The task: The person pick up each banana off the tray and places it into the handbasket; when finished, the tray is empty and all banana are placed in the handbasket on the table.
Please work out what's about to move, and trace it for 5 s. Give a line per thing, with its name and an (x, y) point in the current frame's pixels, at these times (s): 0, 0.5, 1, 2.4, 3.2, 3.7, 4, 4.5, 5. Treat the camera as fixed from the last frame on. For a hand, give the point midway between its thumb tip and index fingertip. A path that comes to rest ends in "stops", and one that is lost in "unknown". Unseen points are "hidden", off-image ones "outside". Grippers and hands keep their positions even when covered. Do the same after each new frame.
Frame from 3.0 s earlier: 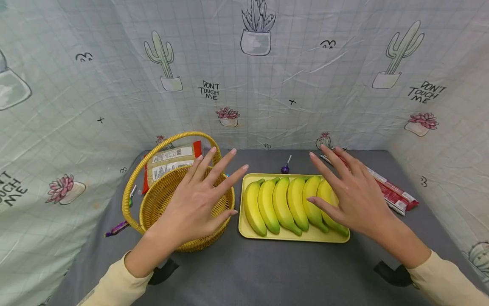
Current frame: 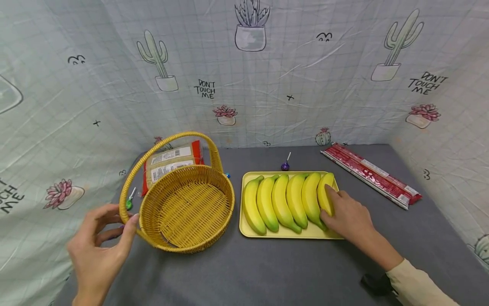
yellow banana: (325, 197) (326, 193) (317, 186) (249, 183) (213, 185) (191, 185) (178, 191) (166, 202) (172, 222)
right hand: (323, 198) (326, 197) (318, 192) (252, 192) (217, 194) (196, 194) (183, 200) (169, 211) (168, 217)

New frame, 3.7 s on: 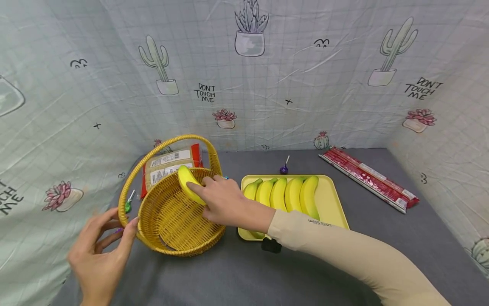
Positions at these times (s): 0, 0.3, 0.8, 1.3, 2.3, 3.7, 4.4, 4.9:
yellow banana: (190, 187) (177, 193) (165, 204) (171, 224) (190, 230) stops
right hand: (195, 196) (182, 202) (168, 213) (166, 219) (199, 195) (267, 184) (288, 188) (299, 189)

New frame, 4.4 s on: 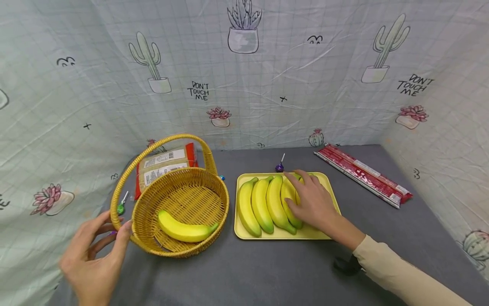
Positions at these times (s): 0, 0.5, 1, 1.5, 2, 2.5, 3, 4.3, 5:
yellow banana: (304, 198) (304, 198) (304, 196) (307, 195) (308, 194) (308, 193) (307, 190) (288, 177) (261, 170)
right hand: (284, 186) (294, 188) (298, 192) (304, 194) (305, 193) (307, 194) (307, 192) (289, 182) (265, 177)

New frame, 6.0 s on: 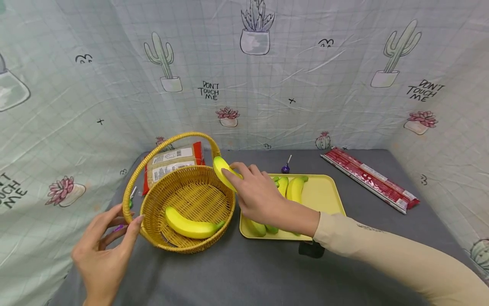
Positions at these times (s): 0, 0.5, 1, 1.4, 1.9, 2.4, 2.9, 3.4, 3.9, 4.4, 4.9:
yellow banana: (225, 175) (205, 181) (193, 184) (188, 197) (199, 201) stops
right hand: (229, 180) (209, 185) (194, 187) (185, 196) (211, 186) (265, 173) (288, 180) (295, 188) (297, 193) (297, 193) (296, 188)

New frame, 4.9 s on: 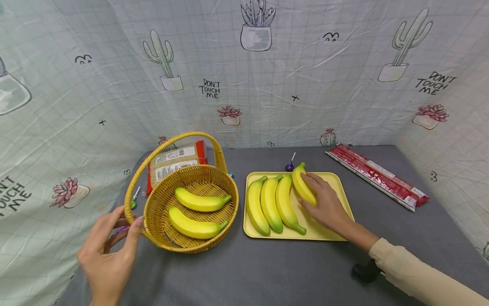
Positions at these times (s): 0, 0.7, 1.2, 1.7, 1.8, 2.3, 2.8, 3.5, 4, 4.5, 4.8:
yellow banana: (303, 187) (293, 178) (281, 175) (272, 175) (268, 175) (247, 182) (221, 188) (193, 187) (187, 194) (183, 206) (188, 212)
right hand: (300, 187) (290, 179) (277, 177) (266, 177) (263, 177) (243, 186) (218, 192) (190, 189) (184, 194) (178, 209) (175, 213)

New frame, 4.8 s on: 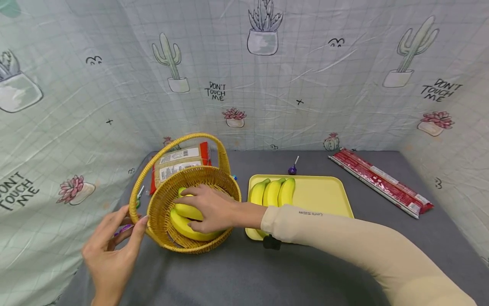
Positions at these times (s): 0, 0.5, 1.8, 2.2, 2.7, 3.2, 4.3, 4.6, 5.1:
yellow banana: (192, 212) (204, 219) stops
yellow banana: (287, 194) (287, 194) (287, 194) (287, 194) (287, 194) (293, 206) (295, 207) (296, 206) (298, 203)
right hand: (179, 213) (193, 206) (268, 192) (275, 196) (278, 197) (285, 199) (290, 201) stops

